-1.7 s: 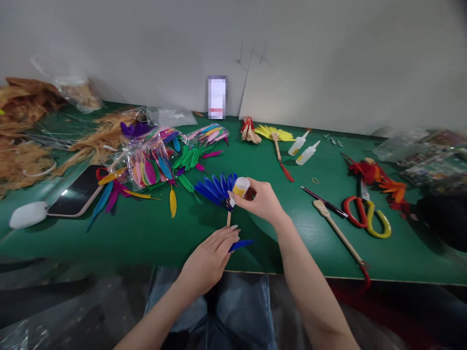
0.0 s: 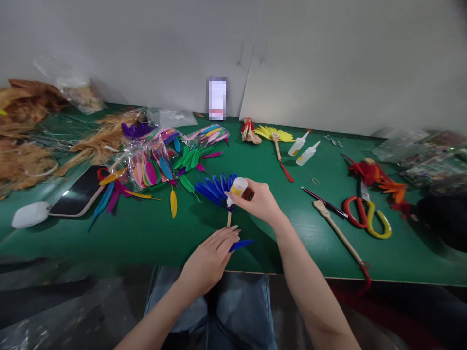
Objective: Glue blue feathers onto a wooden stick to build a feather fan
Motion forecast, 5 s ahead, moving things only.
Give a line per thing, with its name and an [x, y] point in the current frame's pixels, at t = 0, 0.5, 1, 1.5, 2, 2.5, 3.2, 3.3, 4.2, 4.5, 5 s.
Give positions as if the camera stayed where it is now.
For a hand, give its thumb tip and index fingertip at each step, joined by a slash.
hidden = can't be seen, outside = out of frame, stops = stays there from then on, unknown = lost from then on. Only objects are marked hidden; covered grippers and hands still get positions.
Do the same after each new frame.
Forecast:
small glue bottle with yellow label: [237, 190] [239, 187] [241, 185] [236, 190] [234, 193] [235, 193] [237, 190] [239, 188] [267, 170] [275, 166] [282, 163]
right hand: [228, 195]/[237, 196] [229, 192]/[243, 195] [232, 190]/[247, 194] [227, 196]/[240, 198] [225, 200]/[234, 198] [226, 200]/[236, 200] [229, 195]/[242, 198] [230, 194]/[244, 197] [264, 166]/[259, 177] [282, 161]/[267, 167] [287, 165]/[278, 165]

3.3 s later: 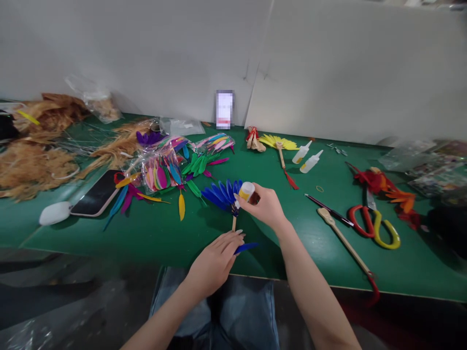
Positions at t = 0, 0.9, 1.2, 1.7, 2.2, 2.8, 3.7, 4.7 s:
small glue bottle with yellow label: [245, 193] [271, 176] [279, 173] [286, 170] [281, 171] [289, 165] [273, 176] [267, 182]
single blue feather: [245, 248] [245, 247] [245, 247] [246, 247] [210, 218] [215, 71] [258, 42] [216, 73]
left hand: [233, 252]/[247, 243] [232, 253]/[247, 243] [232, 252]/[246, 241] [232, 251]/[246, 241] [214, 222]/[226, 219] [220, 92]/[237, 105] [256, 77]/[284, 103] [235, 97]/[263, 112]
right hand: [236, 199]/[249, 202] [269, 173]/[264, 182] [286, 168]/[271, 174] [290, 172]/[282, 171] [282, 179]/[276, 165] [285, 172]/[281, 165] [260, 180]/[266, 175] [210, 268]/[187, 269]

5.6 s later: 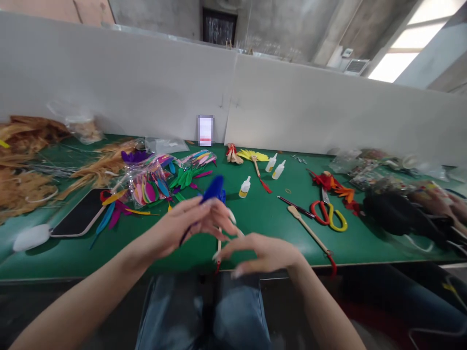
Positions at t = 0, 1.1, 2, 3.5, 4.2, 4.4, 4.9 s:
single blue feather: [208, 198] [234, 237] [235, 195] [229, 194] [230, 195] [229, 196] [227, 198]
left hand: [217, 208]/[233, 225] [241, 242]/[253, 242] [228, 187]/[227, 189] [236, 192]/[226, 193] [238, 195]/[228, 195] [236, 194]/[230, 193] [233, 185]/[229, 187]
right hand: [242, 271]/[221, 250] [214, 258]/[224, 268] [226, 201]/[230, 205] [220, 232]/[229, 205] [218, 231]/[223, 209] [218, 230]/[222, 209] unknown

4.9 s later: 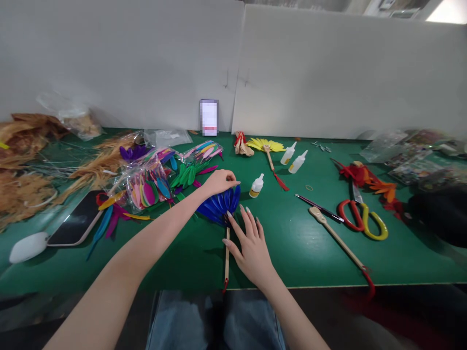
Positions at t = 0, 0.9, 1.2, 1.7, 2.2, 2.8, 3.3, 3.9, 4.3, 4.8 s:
left hand: [241, 184]/[236, 186] [245, 188]/[241, 191] [244, 186]/[239, 186] [202, 161]/[205, 155] [173, 217]/[177, 208] [220, 180]/[218, 183] [229, 191]/[225, 190] stops

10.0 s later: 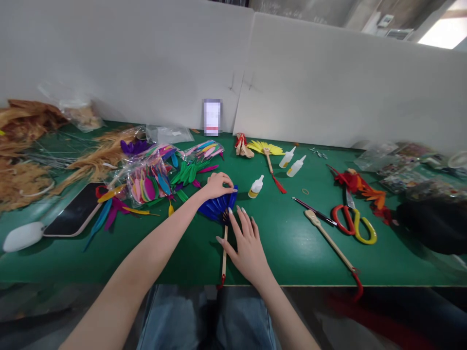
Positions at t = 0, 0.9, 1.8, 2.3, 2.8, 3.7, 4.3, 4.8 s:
clear bag of multicolored feathers: [147, 183] [147, 183] [147, 183] [147, 183] [147, 183] [147, 183] [149, 181] [140, 175]
left hand: [236, 191]/[232, 192] [227, 171]/[225, 178] [230, 179]/[230, 182] [238, 185]/[234, 187] [224, 178]/[225, 168] [164, 235]/[165, 218] [143, 183]/[125, 170] [119, 173]/[122, 164]
right hand: [221, 238]/[230, 211] [221, 238]/[227, 212] [221, 238]/[227, 212] [220, 238]/[227, 212] [220, 238]/[228, 211] [247, 238]/[247, 232] [250, 239]/[243, 233] [253, 242]/[247, 235]

